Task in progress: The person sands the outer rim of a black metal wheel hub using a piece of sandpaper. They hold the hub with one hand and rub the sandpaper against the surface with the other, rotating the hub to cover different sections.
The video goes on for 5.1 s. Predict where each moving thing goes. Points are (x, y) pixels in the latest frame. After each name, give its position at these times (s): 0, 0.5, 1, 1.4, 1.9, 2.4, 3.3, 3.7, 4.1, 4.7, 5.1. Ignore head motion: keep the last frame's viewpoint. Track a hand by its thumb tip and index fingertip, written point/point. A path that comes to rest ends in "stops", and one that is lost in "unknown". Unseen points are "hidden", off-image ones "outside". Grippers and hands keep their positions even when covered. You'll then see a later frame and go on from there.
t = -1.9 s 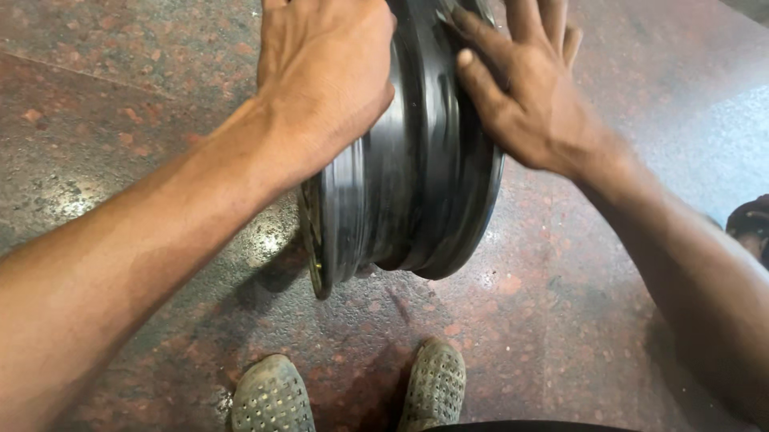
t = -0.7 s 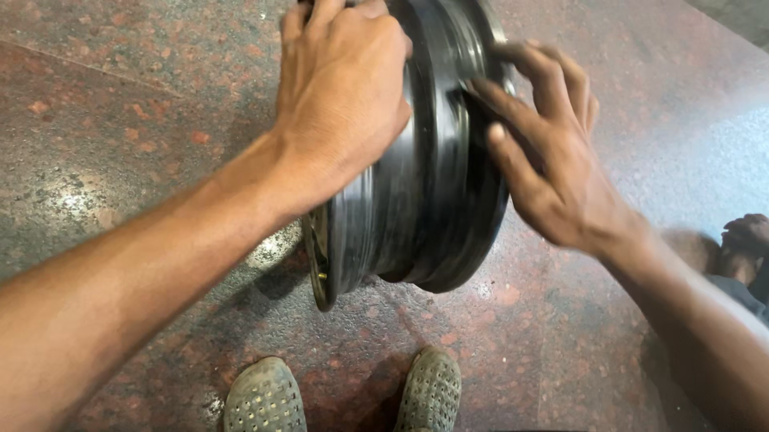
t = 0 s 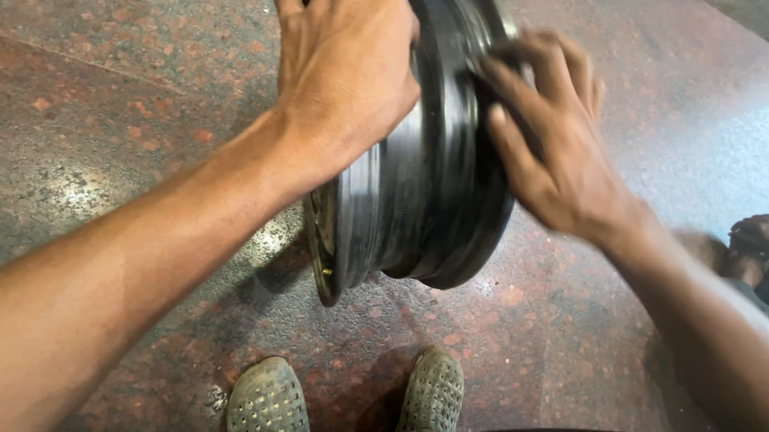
black metal wheel hub: (411, 134) (411, 142) (419, 140) (415, 144) (416, 142) (417, 146) (411, 147) (412, 146) (411, 147) (409, 149) (410, 157)
folded piece of sandpaper: (490, 89) (486, 84) (480, 46) (479, 60) (498, 106) (476, 58) (482, 83) (485, 95) (488, 98) (456, 45) (462, 70)
left hand: (383, 62)/(398, 51) (387, 61)/(400, 49) (394, 72)/(402, 59) (396, 90)/(407, 72) (399, 88)/(401, 73) (392, 103)/(400, 84) (388, 106)/(401, 94) (396, 114)/(408, 94) (389, 112)/(407, 100) (390, 124)/(408, 106) (389, 146)/(408, 121)
right hand: (489, 105)/(480, 52) (491, 104)/(480, 59) (489, 73)/(477, 35) (487, 88)/(473, 49) (496, 121)/(482, 73) (487, 82)/(470, 47) (485, 98)/(467, 55) (488, 109)/(469, 62) (492, 111)/(471, 69) (468, 69)/(453, 37) (473, 96)/(457, 62)

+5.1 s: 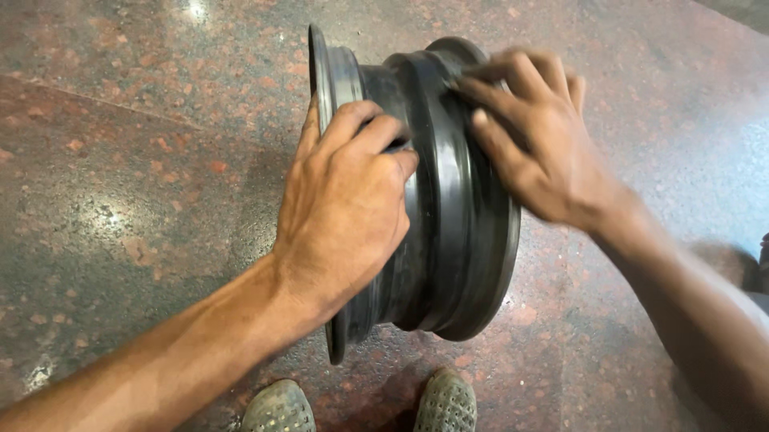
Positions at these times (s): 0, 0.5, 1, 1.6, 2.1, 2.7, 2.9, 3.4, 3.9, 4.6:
black metal wheel hub: (416, 192) (417, 203) (420, 211) (422, 189) (423, 178) (425, 182) (415, 189) (424, 195) (423, 181) (416, 168)
folded piece of sandpaper: (471, 101) (489, 156) (483, 107) (474, 80) (469, 63) (493, 154) (485, 137) (463, 276) (438, 272) (498, 160)
left hand: (394, 181)/(414, 155) (392, 217)/(413, 192) (404, 243)/(415, 216) (393, 195)/(418, 166) (399, 167)/(426, 133) (395, 150)/(419, 125) (385, 171)/(412, 144) (379, 95)/outside (372, 114)/(305, 12) (359, 111)/(351, 2)
right hand: (481, 129)/(466, 89) (490, 171)/(478, 121) (484, 128)/(473, 101) (478, 110)/(471, 70) (477, 91)/(468, 56) (478, 179)/(492, 120) (474, 159)/(482, 108) (466, 306)/(465, 251) (436, 295)/(437, 260) (501, 170)/(510, 153)

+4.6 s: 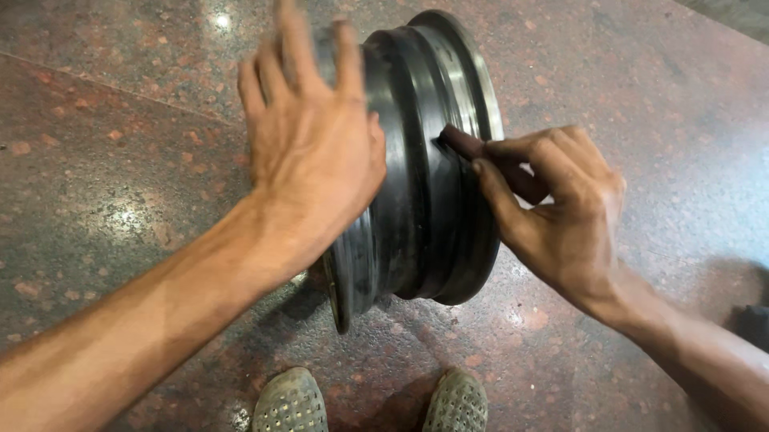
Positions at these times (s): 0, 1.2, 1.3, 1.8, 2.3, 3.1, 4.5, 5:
black metal wheel hub: (406, 166) (390, 149) (390, 145) (393, 148) (397, 146) (399, 140) stops
folded piece of sandpaper: (483, 156) (488, 106) (493, 110) (492, 114) (489, 117) (496, 103) (483, 96) (487, 92)
left hand: (351, 114)/(339, 15) (393, 113)/(386, 80) (395, 113)/(387, 80) (394, 113)/(388, 75) (395, 111)/(388, 76) (390, 102)/(385, 81) (381, 80)/(384, 93) (385, 93)/(384, 98)
right hand: (486, 165)/(494, 148) (480, 109)/(491, 105) (484, 113)/(492, 113) (491, 114)/(492, 122) (487, 114)/(494, 121) (485, 97)/(500, 118) (468, 84)/(485, 103) (479, 87)/(493, 112)

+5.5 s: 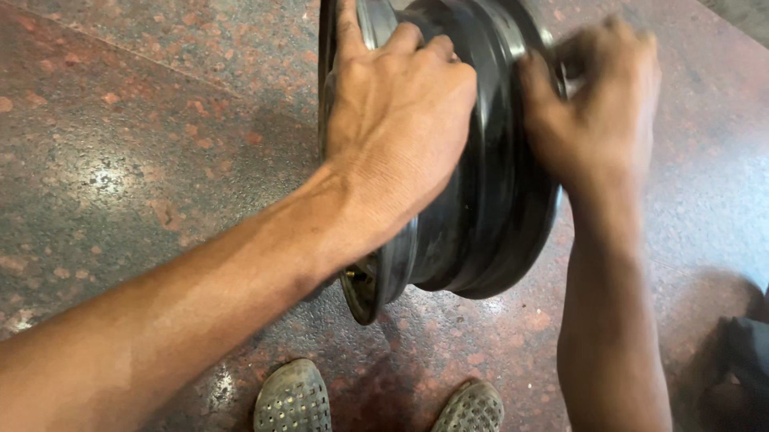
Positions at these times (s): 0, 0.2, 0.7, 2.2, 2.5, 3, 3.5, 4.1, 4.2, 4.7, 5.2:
folded piece of sandpaper: (548, 66) (546, 103) (542, 64) (530, 41) (541, 53) (538, 54) (546, 93) (533, 32) (543, 87) (542, 74) (523, 32)
left hand: (439, 92)/(437, 99) (436, 97)/(434, 104) (438, 105)/(437, 101) (431, 119)/(434, 107) (434, 125)/(436, 107) (432, 123)/(435, 107) (436, 119)/(438, 117) (441, 112)/(444, 111) (440, 122)/(443, 116) (445, 130)/(440, 121) (442, 142)/(440, 128)
right hand: (536, 74)/(554, 90) (541, 94)/(557, 107) (538, 72)/(553, 79) (538, 55)/(554, 58) (536, 61)/(555, 63) (540, 63)/(555, 62) (543, 83)/(560, 90) (543, 55)/(552, 58) (545, 74)/(557, 89) (538, 71)/(556, 82) (525, 46)/(544, 51)

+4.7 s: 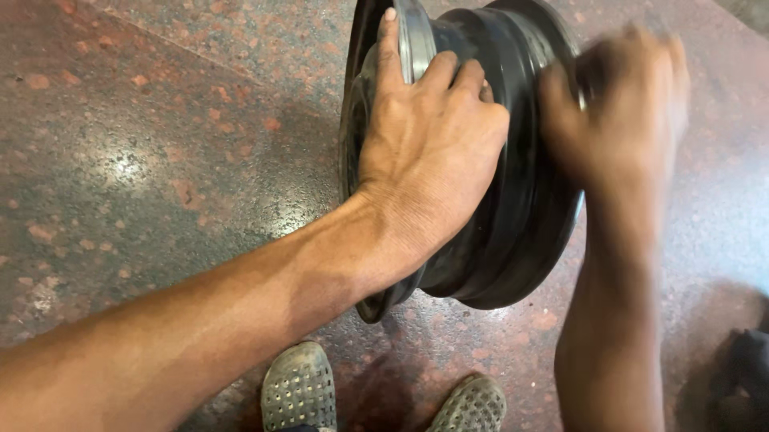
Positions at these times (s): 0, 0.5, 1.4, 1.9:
folded piece of sandpaper: (567, 78) (550, 35) (568, 99) (558, 66)
left hand: (468, 131)/(463, 122) (465, 144)/(463, 129) (456, 156)/(455, 142) (458, 153)/(454, 144)
right hand: (563, 74)/(580, 86) (551, 49)/(570, 55) (562, 86)/(581, 90) (553, 69)/(576, 62)

